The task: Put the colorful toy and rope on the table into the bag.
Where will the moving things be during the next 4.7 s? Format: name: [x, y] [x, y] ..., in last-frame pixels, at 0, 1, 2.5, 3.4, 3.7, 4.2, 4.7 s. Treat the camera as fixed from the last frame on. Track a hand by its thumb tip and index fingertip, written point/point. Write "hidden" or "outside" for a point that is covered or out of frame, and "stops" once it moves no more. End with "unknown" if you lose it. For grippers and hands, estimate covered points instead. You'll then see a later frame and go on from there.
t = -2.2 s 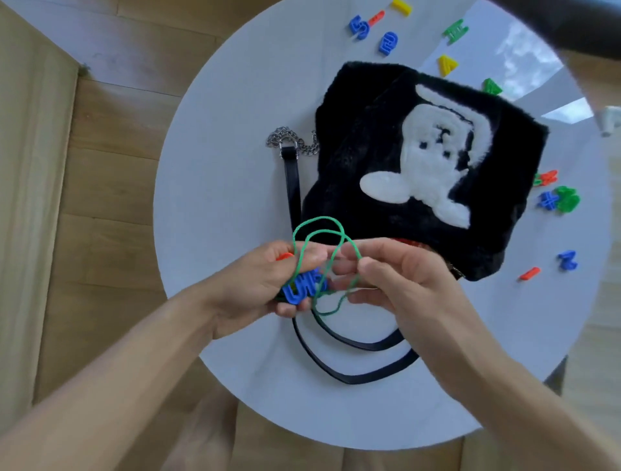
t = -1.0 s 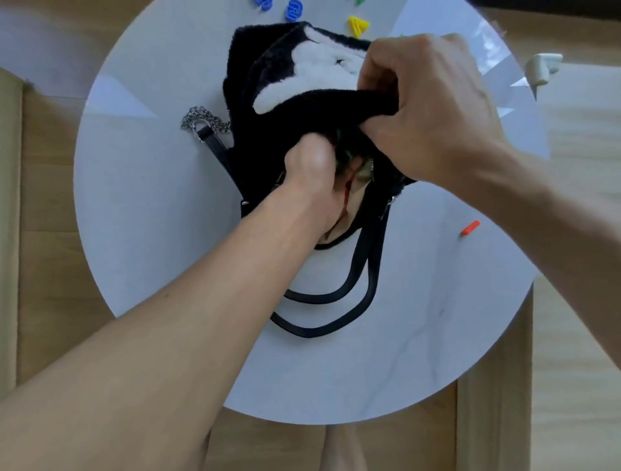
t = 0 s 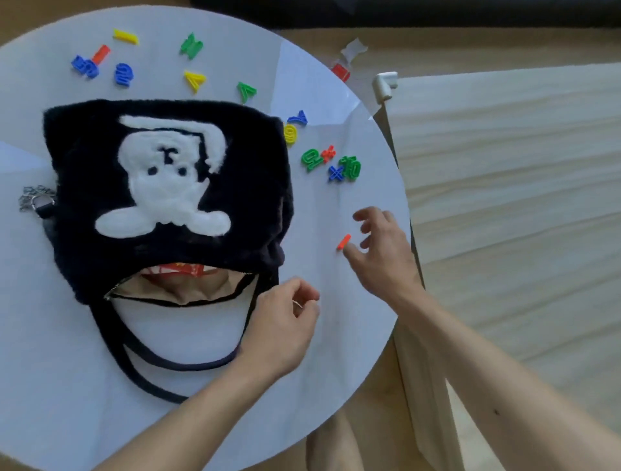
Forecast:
green toy number 10: [350, 168] [350, 168] [356, 164] [329, 206] [328, 207] stops
blue toy cross: [336, 174] [336, 174] [343, 168] [327, 221] [327, 221] stops
red toy division sign: [328, 153] [328, 153] [350, 154] [321, 197] [320, 197] stops
green toy number 5: [311, 159] [311, 159] [311, 159] [312, 158] [316, 152] [300, 134] [302, 133]
blue toy number 7: [298, 118] [298, 118] [298, 118] [298, 118] [298, 118] [298, 118] [310, 135]
left hand: [312, 299]/[318, 299] [328, 189]/[345, 198] [316, 181]/[342, 193] [324, 189]/[337, 191] [323, 190]/[335, 192] [323, 190]/[334, 190] [318, 190]/[330, 191]
right hand: [348, 241]/[355, 216] [356, 181]/[361, 157] [344, 175]/[341, 157] [311, 170]/[305, 154] [309, 167]/[310, 148] [284, 132]/[290, 95] [291, 138]/[288, 122]

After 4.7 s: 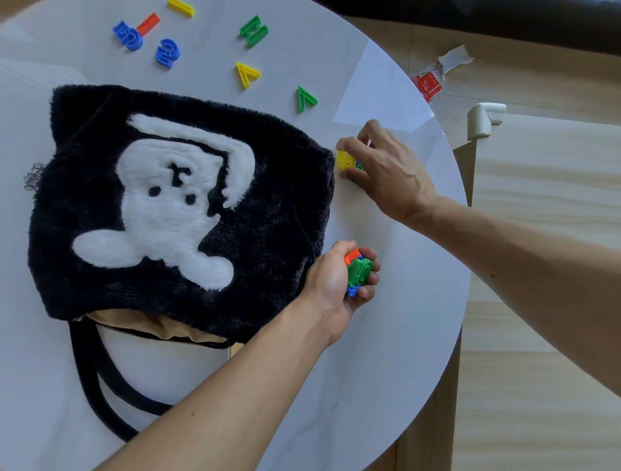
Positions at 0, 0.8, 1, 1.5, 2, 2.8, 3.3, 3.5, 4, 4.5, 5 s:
black furry bag with white bunny: [180, 214] [180, 214] [180, 214] [180, 214] [155, 202] [157, 198] [193, 221] stops
green toy number 10: [360, 271] [403, 266] [379, 271] [133, 369] [156, 356] hidden hidden hidden hidden hidden hidden
green toy number 5: [359, 165] [391, 263] [366, 265] hidden hidden hidden hidden hidden hidden hidden hidden
yellow toy number 9: [345, 160] [368, 251] [339, 254] [114, 338] [148, 329] hidden hidden hidden hidden hidden hidden
blue toy number 7: [367, 176] [386, 248] [359, 252] [145, 311] [167, 317] hidden hidden hidden hidden hidden hidden
green V-shaped toy: [306, 99] [306, 99] [306, 99] [306, 99] [306, 99] [306, 99] [306, 99] [306, 99] [304, 101] [255, 37] [258, 37]
yellow V-shaped toy: [246, 75] [246, 75] [246, 75] [246, 75] [246, 75] [246, 75] [246, 75] [246, 75] [258, 73] [146, 24] [155, 39]
red toy stick: [147, 24] [147, 24] [147, 24] [147, 24] [147, 24] [147, 24] [147, 24] [147, 24] [147, 24] [147, 24] [164, 44]
blue toy number 5: [128, 36] [128, 36] [128, 36] [128, 36] [128, 36] [128, 36] [128, 36] [128, 36] [128, 36] [125, 27] [122, 17]
left hand: [357, 249]/[372, 260] [371, 219]/[415, 236] [350, 221]/[393, 239] [140, 292]/[134, 326] [149, 308]/[155, 323] [133, 302]/[74, 313] [14, 272]/[43, 277] [122, 99]/[154, 107] [259, 75]/[245, 49] [146, 27]/outside [144, 33]/[147, 26]
right hand: [343, 170]/[345, 148] [366, 263]/[361, 248] [350, 273]/[350, 257] [131, 299]/[124, 277] [127, 259]/[113, 245] [131, 309]/[100, 291] [157, 225]/[171, 220] [254, 94]/[264, 82] [297, 111]/[307, 97] [252, 43]/outside [248, 42]/[251, 21]

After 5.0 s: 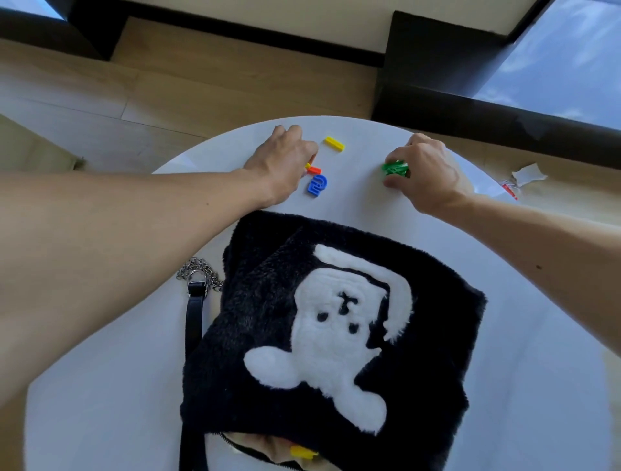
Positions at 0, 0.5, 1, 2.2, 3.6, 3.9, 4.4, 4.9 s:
green V-shaped toy: [395, 172] [325, 134] [270, 160] [190, 214] outside hidden hidden hidden
yellow V-shaped toy: [309, 166] [304, 154] [268, 164] [175, 209] hidden hidden hidden hidden
green toy equals sign: [395, 166] [324, 129] [266, 147] [183, 193] outside hidden hidden hidden
yellow toy stick: [334, 144] [334, 144] [334, 144] [335, 149] outside hidden hidden hidden
red toy stick: [314, 170] [302, 127] hidden [183, 194] hidden hidden hidden hidden
blue toy number 5: [303, 159] [313, 157] [288, 165] [184, 217] outside hidden hidden hidden
blue toy number 2: [316, 185] [316, 185] [316, 185] [342, 149] outside hidden hidden hidden
left hand: [303, 162]/[304, 156] [311, 139]/[318, 143] [286, 133]/[294, 132] [192, 185]/[199, 185] [278, 454]/outside [296, 436]/[352, 411] [285, 450]/[358, 414] outside
right hand: [387, 175]/[389, 158] [313, 143]/[319, 123] [267, 169]/[253, 140] [336, 150]/[342, 150] outside/[379, 439] outside/[400, 461] outside outside

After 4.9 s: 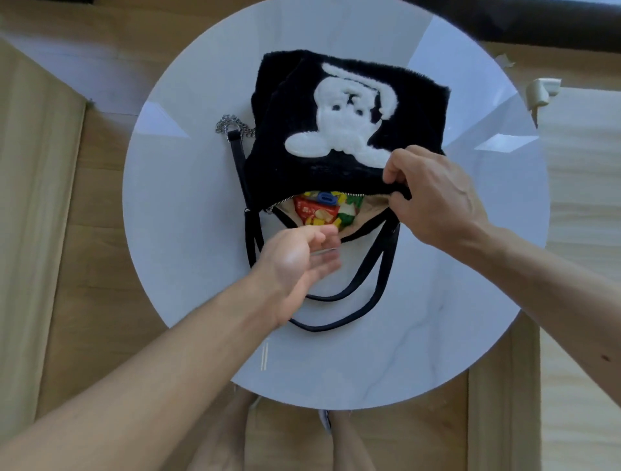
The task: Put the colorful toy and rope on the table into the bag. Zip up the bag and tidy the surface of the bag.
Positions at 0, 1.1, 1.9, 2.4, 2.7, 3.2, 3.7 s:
black furry bag with white bunny: [344, 138] [346, 139] [342, 141] [339, 143] [337, 136] [335, 140] [335, 147]
left hand: [316, 239]/[336, 231] [260, 188]/[240, 204] [241, 189]/[227, 198] [365, 235]/[370, 201] [360, 206]/[366, 202] [359, 212]/[368, 209] [368, 240]/[370, 208]
right hand: [407, 194]/[394, 183] [260, 198]/[265, 217] [394, 241]/[396, 266] [373, 241]/[380, 255] [391, 231]/[400, 217] [411, 232]/[396, 239] [391, 253]/[403, 239]

